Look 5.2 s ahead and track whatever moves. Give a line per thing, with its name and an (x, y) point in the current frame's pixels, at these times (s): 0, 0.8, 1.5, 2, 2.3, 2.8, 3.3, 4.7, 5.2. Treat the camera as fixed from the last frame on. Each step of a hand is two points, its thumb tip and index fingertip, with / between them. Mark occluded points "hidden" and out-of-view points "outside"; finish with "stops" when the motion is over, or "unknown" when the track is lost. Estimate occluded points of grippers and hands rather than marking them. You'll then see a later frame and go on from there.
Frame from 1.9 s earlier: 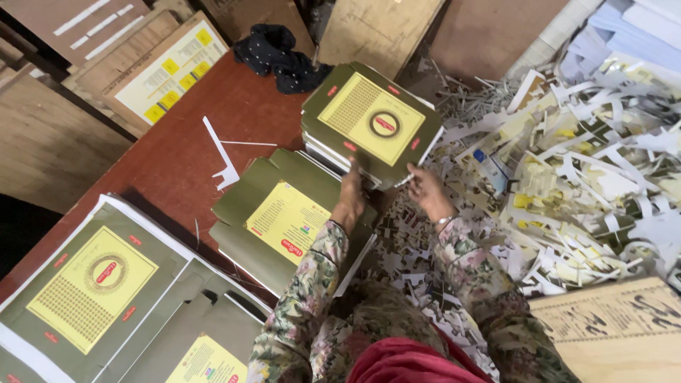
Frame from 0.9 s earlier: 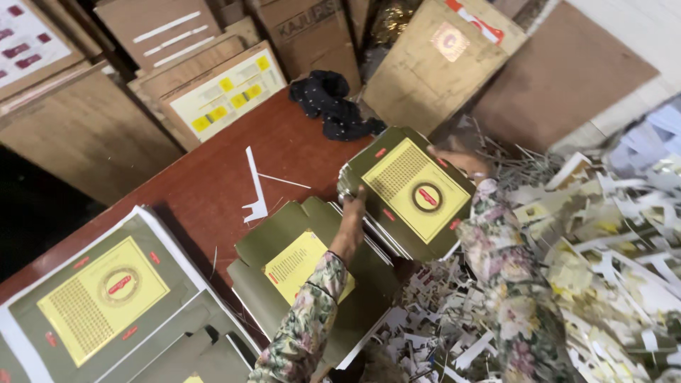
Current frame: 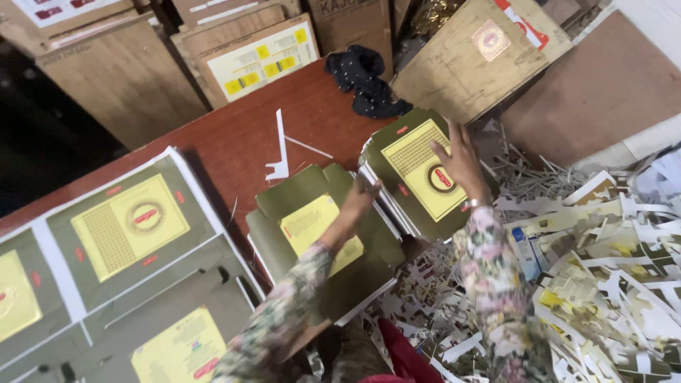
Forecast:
stack of green box blanks with round emblem: (428, 172) (397, 177) stops
bundle of green box blanks with yellow text label: (179, 349) (179, 349) (179, 349) (179, 349) (179, 349) (179, 349) (179, 349) (175, 369) outside
left hand: (374, 186)/(365, 177) outside outside outside outside outside outside outside outside
right hand: (429, 146)/(449, 121) outside (201, 374)/(199, 362) outside outside outside outside (90, 340)/(125, 329) outside

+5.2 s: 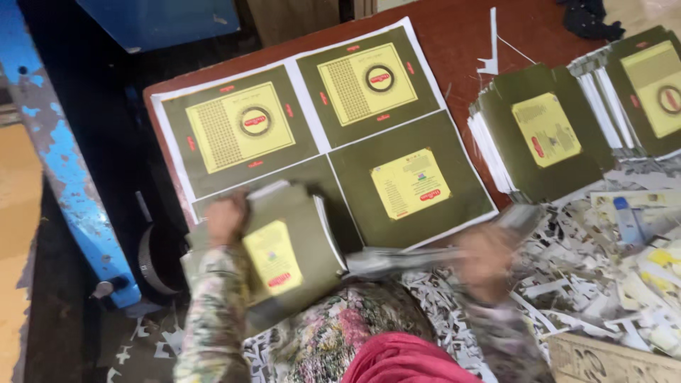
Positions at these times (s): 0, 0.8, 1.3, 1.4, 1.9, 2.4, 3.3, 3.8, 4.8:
bundle of green box blanks with yellow text label: (442, 253) (500, 287) (330, 252) (296, 231) (293, 216) (302, 223) (300, 228) (299, 228) (311, 253)
bundle of green box blanks with yellow text label: (272, 259) (295, 230) (194, 263) hidden hidden hidden hidden hidden hidden
left hand: (236, 187)/(233, 199) (269, 153)/(264, 160) (277, 312)/(272, 290) (250, 279)/(250, 267) (236, 252)/(231, 243) (236, 257)/(237, 248) (245, 256)/(231, 249) (241, 258)/(226, 252) (235, 306)/(233, 285)
right hand: (414, 251)/(443, 249) (538, 293)/(556, 289) (221, 196)/(265, 200) (203, 179)/(236, 176) (262, 181)/(275, 164) (280, 175)/(296, 169) (288, 191)/(289, 168) (293, 195)/(285, 177) (286, 218)/(281, 170)

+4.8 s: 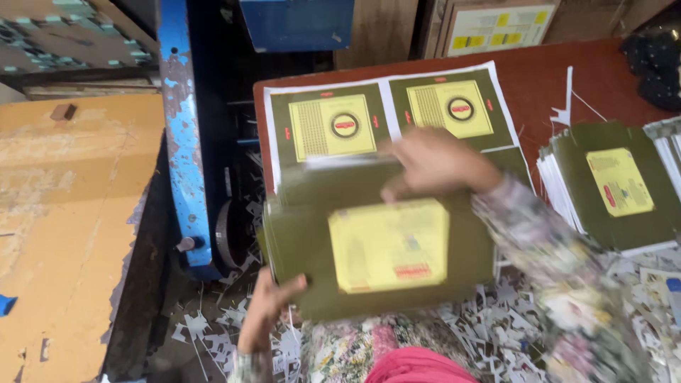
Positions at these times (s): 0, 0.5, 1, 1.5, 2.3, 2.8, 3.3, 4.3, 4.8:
bundle of green box blanks with yellow text label: (388, 245) (347, 199) (340, 199) (352, 197) (342, 206) (340, 203) (340, 207) (338, 201) (344, 211)
left hand: (305, 280)/(303, 262) (298, 232)/(293, 221) (299, 229)/(295, 221) (304, 216)/(313, 217) (303, 244)/(298, 231) (301, 265)/(304, 257) (309, 264)/(295, 266) (288, 222)/(285, 223) (307, 219)/(296, 218)
right hand: (386, 203)/(386, 161) (424, 203)/(421, 201) (394, 210)/(416, 204) (435, 260)/(387, 275) (401, 227)/(411, 214) (398, 243)/(392, 244) (390, 250)/(402, 241) (394, 210)/(390, 209) (393, 201)/(397, 197)

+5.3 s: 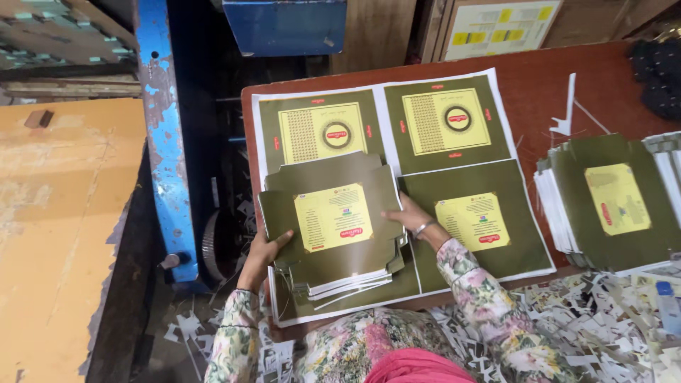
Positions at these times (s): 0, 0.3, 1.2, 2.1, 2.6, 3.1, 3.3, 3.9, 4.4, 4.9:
bundle of green box blanks with yellow text label: (333, 217) (337, 198) (345, 208) (359, 232) (362, 216) (356, 213) (356, 221) (351, 219) (353, 226) (349, 231)
left hand: (290, 231)/(281, 217) (302, 243)/(284, 224) (294, 233)/(282, 216) (304, 246)/(290, 216) (261, 274)/(296, 254) (325, 282)/(314, 259) (310, 279)/(305, 264) (311, 273)/(313, 264) (310, 276)/(307, 265) (308, 283)/(306, 269)
right hand: (379, 214)/(380, 194) (388, 225)/(396, 200) (398, 216)/(404, 205) (415, 237)/(411, 222) (416, 233)/(411, 224) (414, 230)/(409, 229) (407, 239)/(412, 227) (323, 277)/(319, 251) (327, 282)/(319, 260) (316, 290)/(312, 266)

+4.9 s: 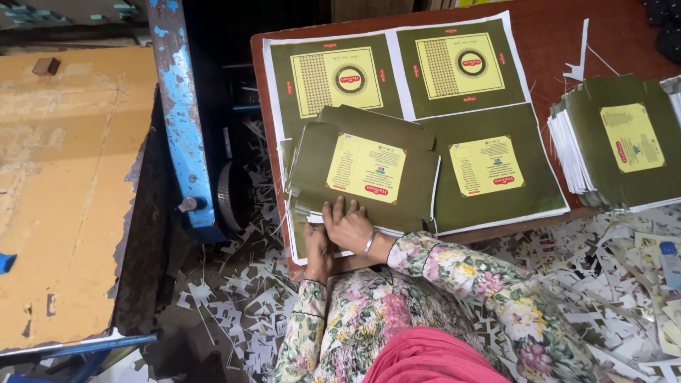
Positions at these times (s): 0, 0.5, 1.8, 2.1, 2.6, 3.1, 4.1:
bundle of green box blanks with yellow text label: (366, 168) (366, 160) (355, 169) (358, 167) (396, 188) (404, 193) (475, 176)
left hand: (325, 221)/(323, 208) (332, 213)/(325, 206) (318, 204)/(322, 200) (318, 202)/(325, 199) (280, 190)/(320, 190) (353, 188)/(330, 186) (419, 162)/(409, 130)
right hand: (334, 223)/(331, 199) (350, 194)/(344, 172) (436, 229)/(415, 244) (437, 211)/(403, 213) (458, 211)/(452, 197) (467, 212)/(460, 200) (539, 220)/(542, 199)

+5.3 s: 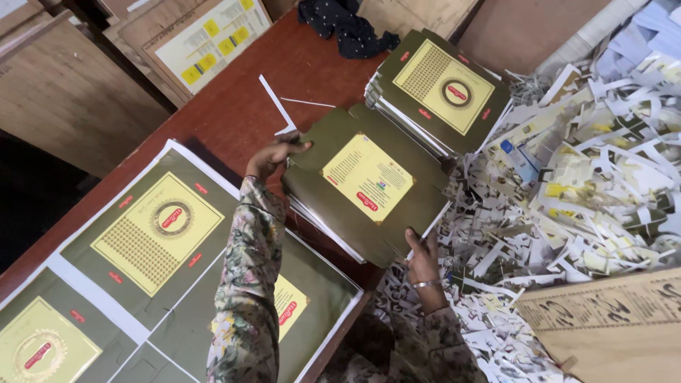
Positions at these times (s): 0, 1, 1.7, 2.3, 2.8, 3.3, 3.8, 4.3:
left hand: (309, 146)/(306, 141) (297, 203)/(292, 196) (296, 198)/(294, 200) (348, 231)/(333, 233) (349, 223)/(303, 216) (321, 138)/(301, 139) (320, 145)/(293, 132) outside
right hand: (409, 233)/(420, 219) (378, 114)/(389, 119) (370, 121)/(385, 114) (405, 154)/(417, 144) (418, 176)/(447, 149) (419, 210)/(413, 206) (432, 217)/(430, 211) (322, 283)/(335, 253)

